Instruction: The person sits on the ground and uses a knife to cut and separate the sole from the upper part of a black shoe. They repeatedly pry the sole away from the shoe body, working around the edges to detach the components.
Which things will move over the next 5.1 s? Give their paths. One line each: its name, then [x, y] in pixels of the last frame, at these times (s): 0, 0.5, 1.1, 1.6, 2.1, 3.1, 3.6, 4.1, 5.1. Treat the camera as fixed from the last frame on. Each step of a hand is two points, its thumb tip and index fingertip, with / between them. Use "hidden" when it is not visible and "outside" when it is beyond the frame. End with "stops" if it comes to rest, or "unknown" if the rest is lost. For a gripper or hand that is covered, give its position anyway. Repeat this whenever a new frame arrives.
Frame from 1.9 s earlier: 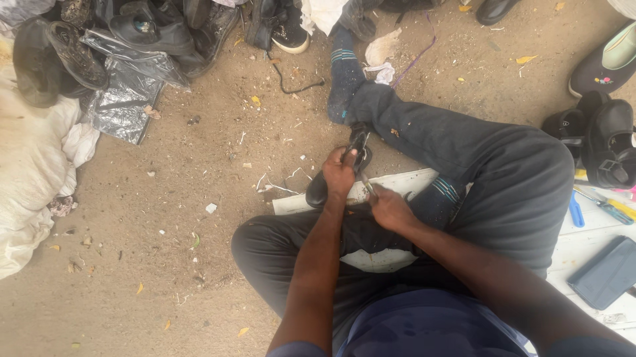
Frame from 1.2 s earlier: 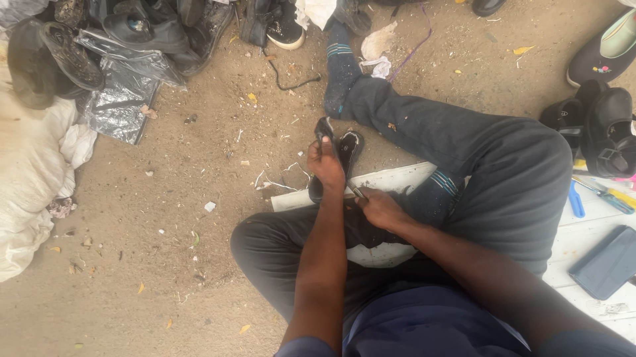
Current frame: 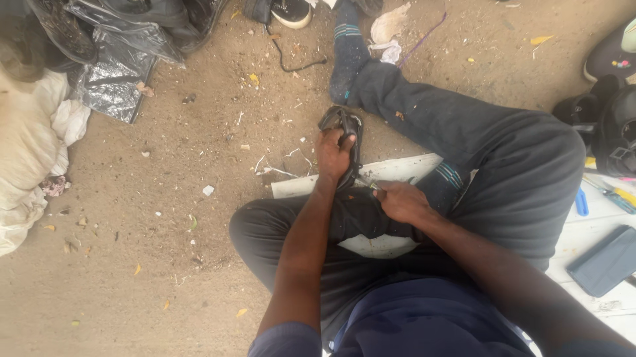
knife with yellow handle: [370, 183] [369, 175] [349, 184] [340, 186] [360, 147] [340, 160] [333, 179] [356, 152] [333, 181]
black shoe sole with white stitching: [348, 151] [309, 147] [302, 140] [300, 145] [297, 148] [295, 146] [298, 146] [314, 134] [322, 131]
black shoe upper: [335, 129] [291, 137] [291, 127] [288, 134] [290, 147] [294, 142] [296, 139] [311, 124] [313, 124]
left hand: [352, 136]/[343, 130] [307, 126]/[300, 131] [316, 128]/[296, 132] [309, 125]/[293, 135] [336, 156]/[320, 125] [322, 128]/[318, 125] [303, 115]/[303, 113] [329, 122]/[305, 114] [317, 109]/[307, 109]
right hand: [376, 192]/[381, 196] [376, 184]/[381, 187] [358, 195]/[364, 193] [345, 199]/[351, 196] [370, 152]/[367, 144] [344, 175]/[345, 170] [337, 189]/[340, 181] [360, 163]/[361, 157] [341, 194]/[345, 193]

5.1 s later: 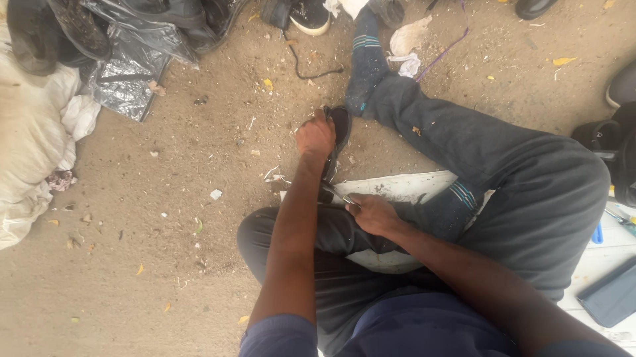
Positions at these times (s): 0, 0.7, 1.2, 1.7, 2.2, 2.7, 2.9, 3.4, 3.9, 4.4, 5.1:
knife with yellow handle: [342, 197] [351, 165] [355, 169] [355, 174] [349, 182] [350, 165] [342, 172] [341, 178] [351, 178] [371, 181] [336, 151]
black shoe sole with white stitching: [333, 147] [314, 144] [324, 145] [322, 148] [321, 154] [320, 150] [318, 152] [319, 153] [319, 153] [318, 149] [162, 40]
black shoe upper: [324, 139] [304, 153] [312, 155] [309, 154] [307, 155] [303, 170] [306, 169] [289, 172] hidden hidden hidden
left hand: [328, 124]/[318, 124] [308, 134]/[298, 134] [322, 128]/[313, 120] [315, 131]/[302, 122] [333, 141]/[308, 118] [303, 137]/[293, 117] [314, 145]/[307, 123] [265, 149]/[255, 132] outside [334, 172]/[307, 158] [188, 42]/[157, 25]
right hand: [349, 211]/[352, 210] [360, 180]/[362, 167] [359, 181]/[360, 169] [362, 187]/[365, 180] [354, 191]/[352, 177] [356, 185]/[357, 174] [348, 180]/[350, 179] [358, 193]/[354, 174] [381, 197]/[382, 179] [381, 196]/[379, 181] [347, 164]/[346, 147]

